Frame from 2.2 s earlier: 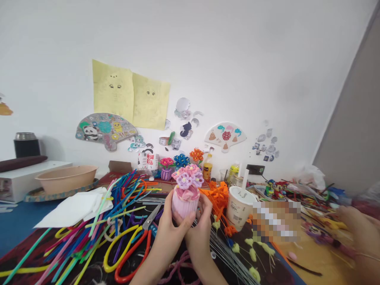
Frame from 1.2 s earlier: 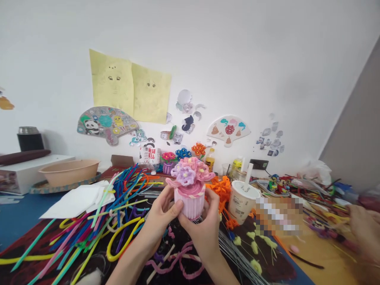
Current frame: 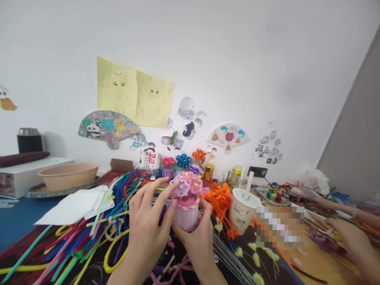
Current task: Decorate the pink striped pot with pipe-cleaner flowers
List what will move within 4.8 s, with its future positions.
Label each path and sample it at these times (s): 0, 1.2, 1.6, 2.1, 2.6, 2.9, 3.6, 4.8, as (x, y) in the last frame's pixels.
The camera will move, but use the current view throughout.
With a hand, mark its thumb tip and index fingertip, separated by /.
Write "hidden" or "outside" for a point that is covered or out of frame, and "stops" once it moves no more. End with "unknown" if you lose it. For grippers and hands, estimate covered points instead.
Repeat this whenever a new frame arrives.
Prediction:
light pink striped pot with pink and lilac flowers: (187, 203) (179, 200) (188, 208) (190, 210) (186, 205) (177, 200) (184, 200) (186, 216)
left hand: (171, 201)/(177, 185) (184, 208)/(174, 193) (191, 220)/(183, 197) (194, 223)/(186, 199) (193, 216)/(180, 197) (184, 212)/(167, 193) (183, 216)/(175, 198) (173, 199)/(170, 190)
right hand: (173, 222)/(194, 203) (189, 221)/(199, 190) (213, 196)/(213, 189) (213, 197)/(212, 194) (208, 200)/(217, 187) (177, 219)/(186, 194) (195, 206)/(188, 195) (186, 242)/(181, 208)

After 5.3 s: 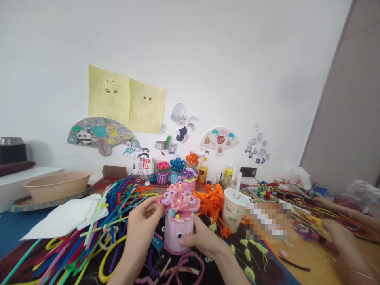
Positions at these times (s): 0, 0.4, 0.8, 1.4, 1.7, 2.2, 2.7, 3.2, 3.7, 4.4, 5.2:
light pink striped pot with pink and lilac flowers: (179, 221) (179, 222) (179, 221) (180, 222) (181, 220) (184, 217) (184, 212) (184, 214) (183, 211) stops
left hand: (168, 202)/(164, 199) (170, 204)/(166, 200) (170, 203)/(166, 200) (171, 204)/(171, 196) (170, 204)/(170, 195) (173, 206)/(172, 195) (175, 211)/(173, 199) (175, 210)/(172, 200) (175, 210)/(171, 200) (176, 209)/(172, 201) (173, 210)/(169, 201)
right hand: (179, 248)/(173, 214) (179, 249)/(172, 216) (179, 247)/(172, 214) (182, 245)/(174, 212) (182, 243)/(173, 212) (182, 244)/(178, 208) (184, 235)/(182, 204) stops

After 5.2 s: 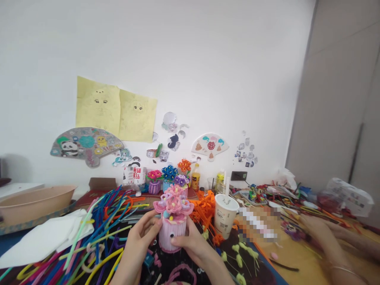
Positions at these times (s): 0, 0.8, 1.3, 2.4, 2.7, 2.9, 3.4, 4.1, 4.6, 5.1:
light pink striped pot with pink and lilac flowers: (173, 222) (175, 217) (175, 218) (175, 219) (175, 219) (174, 218) (184, 212) (185, 213) (184, 213) (180, 213)
left hand: (162, 221)/(160, 213) (171, 226)/(164, 211) (172, 227)/(163, 211) (171, 226)/(165, 212) (171, 224)/(165, 212) (168, 221)/(164, 210) (172, 229)/(172, 230) (173, 230)/(173, 226) (173, 228)/(172, 228) (171, 226)/(171, 228)
right hand: (171, 247)/(173, 213) (172, 238)/(174, 209) (172, 240)/(173, 211) (174, 234)/(172, 213) (179, 225)/(171, 213) (179, 226)/(172, 212) (181, 230)/(185, 205) (180, 232)/(183, 206) (183, 229)/(183, 206) (184, 225)/(180, 207)

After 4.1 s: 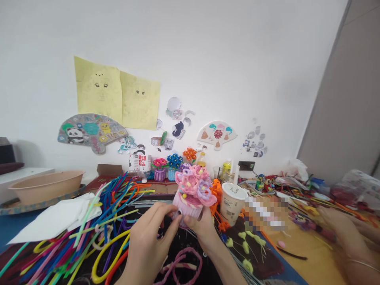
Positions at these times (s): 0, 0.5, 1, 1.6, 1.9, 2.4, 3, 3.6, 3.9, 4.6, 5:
light pink striped pot with pink and lilac flowers: (191, 199) (189, 199) (186, 200) (187, 200) (188, 200) (186, 200) (183, 199) (178, 197) (176, 196) (172, 192) (170, 193)
left hand: (178, 216)/(178, 213) (178, 215)/(177, 214) (176, 213)/(176, 215) (176, 217)/(178, 214) (179, 219)/(180, 212) (179, 219)/(179, 213) (179, 212)/(169, 201) (179, 214)/(167, 194) (177, 212)/(166, 193) (171, 207)/(160, 194) (171, 209)/(161, 196)
right hand: (186, 218)/(188, 192) (189, 216)/(189, 193) (190, 212)/(185, 194) (188, 213)/(188, 194) (187, 217)/(187, 193) (187, 213)/(186, 193) (196, 203)/(187, 188) (190, 205)/(183, 192) (186, 214)/(179, 194) (178, 219)/(184, 190) (170, 223)/(179, 193)

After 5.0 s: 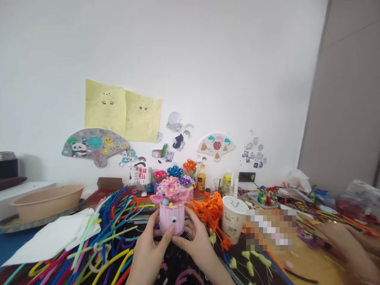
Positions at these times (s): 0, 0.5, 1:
light pink striped pot with pink and lilac flowers: (172, 208) (163, 212) (154, 207)
left hand: (173, 225)/(163, 210) (172, 226)/(158, 212) (163, 216)/(152, 210)
right hand: (171, 240)/(180, 208) (166, 250)/(175, 211) (167, 242)/(169, 220)

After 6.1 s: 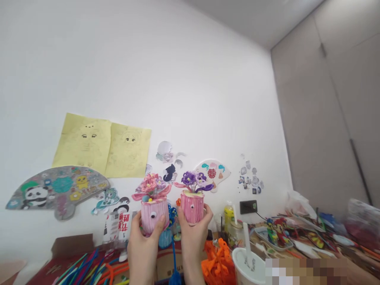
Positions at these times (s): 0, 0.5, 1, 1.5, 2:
light pink striped pot with pink and lilac flowers: (154, 208) (147, 213) (146, 214) (145, 213) (140, 212)
left hand: (161, 214)/(148, 210) (152, 220)/(142, 214) (153, 219)/(139, 213) (151, 217)/(140, 213) (147, 216)/(137, 214)

